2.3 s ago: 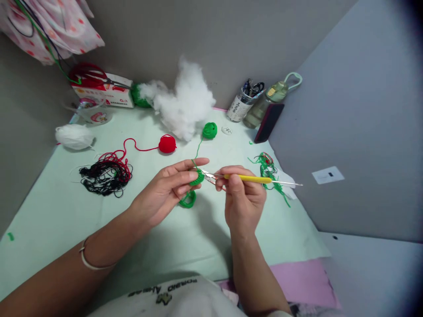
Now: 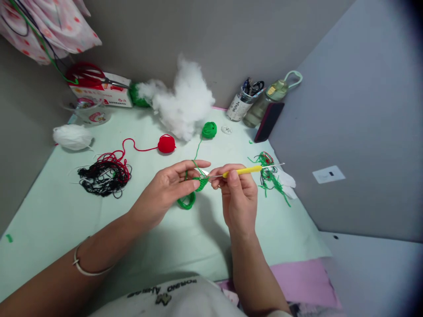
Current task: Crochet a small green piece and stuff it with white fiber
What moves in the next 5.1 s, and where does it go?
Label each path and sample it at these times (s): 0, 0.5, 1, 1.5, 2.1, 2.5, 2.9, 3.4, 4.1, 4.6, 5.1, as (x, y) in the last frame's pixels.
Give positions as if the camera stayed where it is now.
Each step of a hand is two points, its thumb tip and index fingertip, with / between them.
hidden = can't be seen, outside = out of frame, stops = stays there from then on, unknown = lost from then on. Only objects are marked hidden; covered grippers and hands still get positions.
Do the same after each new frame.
yellow-handled crochet hook: (243, 171) (235, 201) (214, 209) (242, 175) (253, 189) (225, 199) (234, 181) (242, 187) (246, 176) (207, 210) (232, 206)
small green crochet piece in progress: (201, 183) (199, 181) (195, 184) (200, 180) (197, 179) (194, 180) (200, 183) (195, 181) (196, 181) (192, 180) (186, 201)
left hand: (202, 179)/(208, 164) (201, 175)/(208, 163) (204, 175)/(209, 162) (202, 175)/(209, 161) (202, 176)/(209, 163) (206, 177)/(206, 157) (205, 177)/(210, 161) (203, 180)/(204, 160) (201, 177)/(205, 162) (203, 178)/(205, 160) (195, 199)/(198, 173)
right hand: (230, 169)/(219, 173) (213, 188)/(204, 180) (205, 187)/(195, 180) (225, 171)/(216, 171) (224, 182)/(214, 176) (207, 185)/(199, 177) (218, 176)/(210, 174) (221, 182)/(210, 177) (230, 175)/(218, 176) (202, 189)/(191, 182) (205, 199)/(191, 197)

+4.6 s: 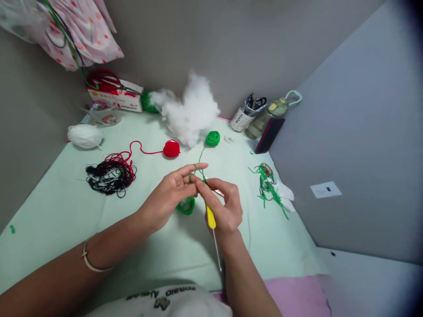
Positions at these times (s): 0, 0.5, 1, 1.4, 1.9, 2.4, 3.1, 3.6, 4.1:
yellow-handled crochet hook: (210, 214) (234, 211) (250, 265) hidden (225, 227) (215, 183) (206, 220) (192, 227) (218, 186)
small green crochet piece in progress: (196, 185) (191, 204) (197, 254) outside (176, 235) (175, 195) (175, 200) (176, 203) (180, 199)
left hand: (207, 183)/(209, 167) (200, 202)/(204, 179) (203, 249)/(210, 212) outside/(188, 243) (180, 232)/(189, 194) (178, 192)/(184, 172) (178, 191)/(188, 179) (182, 192)/(189, 178) (182, 198)/(190, 180)
right hand: (205, 193)/(196, 186) (209, 203)/(198, 199) (228, 250)/(215, 254) outside (205, 219)/(190, 221) (202, 181)/(192, 185) (187, 204)/(176, 197) (184, 203)/(172, 196) (202, 185)/(192, 189)

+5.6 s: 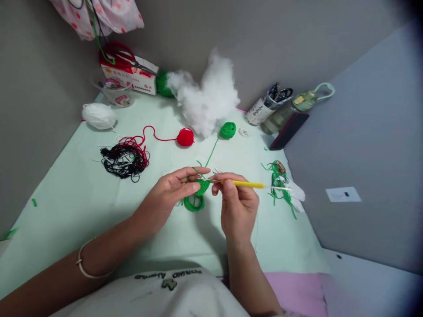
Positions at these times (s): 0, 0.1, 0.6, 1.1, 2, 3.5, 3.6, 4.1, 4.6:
yellow-handled crochet hook: (243, 183) (243, 180) (244, 200) (250, 190) (241, 207) (246, 192) (242, 202) (245, 195) (248, 193)
left hand: (203, 182)/(209, 171) (201, 181)/(207, 170) (205, 184)/(210, 172) (204, 185)/(211, 175) (203, 189)/(203, 165) (202, 187)/(207, 174) (202, 188)/(205, 173) (208, 189)/(213, 171) (205, 185)/(211, 170)
right hand: (224, 179)/(215, 178) (229, 178)/(217, 180) (219, 191)/(210, 184) (233, 183)/(222, 183) (213, 197)/(204, 190) (227, 188)/(216, 188) (219, 195)/(208, 191) (227, 188)/(216, 189) (227, 187)/(217, 187)

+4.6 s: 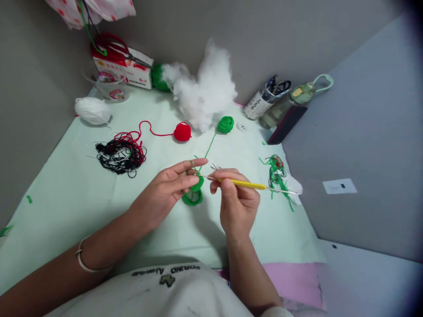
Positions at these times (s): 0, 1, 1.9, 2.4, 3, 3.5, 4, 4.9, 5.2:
yellow-handled crochet hook: (244, 183) (246, 184) (239, 176) (244, 188) (214, 213) (243, 187) (239, 177) (251, 189) (232, 197)
left hand: (201, 177)/(207, 163) (200, 178)/(205, 161) (197, 178)/(204, 165) (198, 179)/(202, 165) (201, 177)/(201, 159) (198, 177)/(198, 160) (201, 182)/(204, 163) stops
right hand: (223, 178)/(212, 178) (225, 179)/(213, 179) (225, 173)/(212, 176) (220, 185)/(209, 181) (202, 190)/(191, 185) (224, 181)/(212, 180) (224, 174)/(213, 176) (230, 182)/(218, 182) (208, 186)/(200, 180)

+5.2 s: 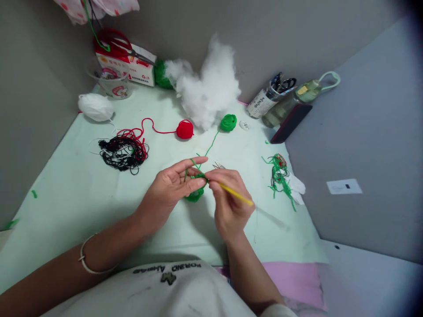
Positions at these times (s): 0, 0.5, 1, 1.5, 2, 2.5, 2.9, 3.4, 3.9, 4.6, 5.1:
yellow-handled crochet hook: (235, 194) (239, 181) (243, 189) (239, 198) (215, 209) (241, 184) (247, 175) (220, 205) (234, 183) (242, 179) (246, 176)
left hand: (207, 179)/(207, 159) (203, 178)/(210, 163) (200, 179)/(204, 164) (201, 179)/(204, 161) (205, 183)/(206, 162) (206, 182)/(210, 163) (208, 182)/(215, 167) (207, 173)/(212, 164) (212, 177)/(215, 163) (207, 182)/(211, 162) (203, 182)/(207, 162)
right hand: (211, 182)/(203, 177) (220, 174)/(211, 174) (219, 183)/(209, 179) (215, 188)/(206, 184) (205, 187)/(195, 181) (222, 179)/(212, 179) (236, 172)/(227, 176) (210, 185)/(201, 177) (213, 176)/(205, 175) (220, 173)/(212, 174) (230, 175)/(219, 178)

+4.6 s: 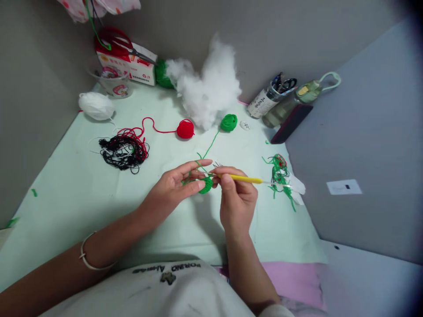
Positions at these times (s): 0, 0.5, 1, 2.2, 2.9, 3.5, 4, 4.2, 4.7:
yellow-handled crochet hook: (243, 178) (247, 175) (249, 184) (238, 188) (243, 172) (249, 184) (219, 214) (220, 217) (241, 185)
small green crochet piece in progress: (205, 185) (200, 183) (194, 181) (199, 182) (200, 182) (195, 181) (193, 183) (198, 187) (199, 181)
left hand: (208, 181)/(212, 162) (204, 181)/(208, 161) (202, 181)/(207, 162) (206, 178)/(207, 156) (203, 176)/(209, 161) (201, 179)/(207, 163) (196, 184)/(206, 166) (205, 178)/(210, 162) (205, 181)/(208, 156)
right hand: (221, 172)/(213, 173) (231, 174)/(220, 177) (226, 181)/(215, 180) (214, 181)/(205, 175) (228, 170)/(218, 172) (226, 179)/(215, 179) (203, 190)/(193, 182) (206, 190)/(196, 185) (217, 179)/(208, 178)

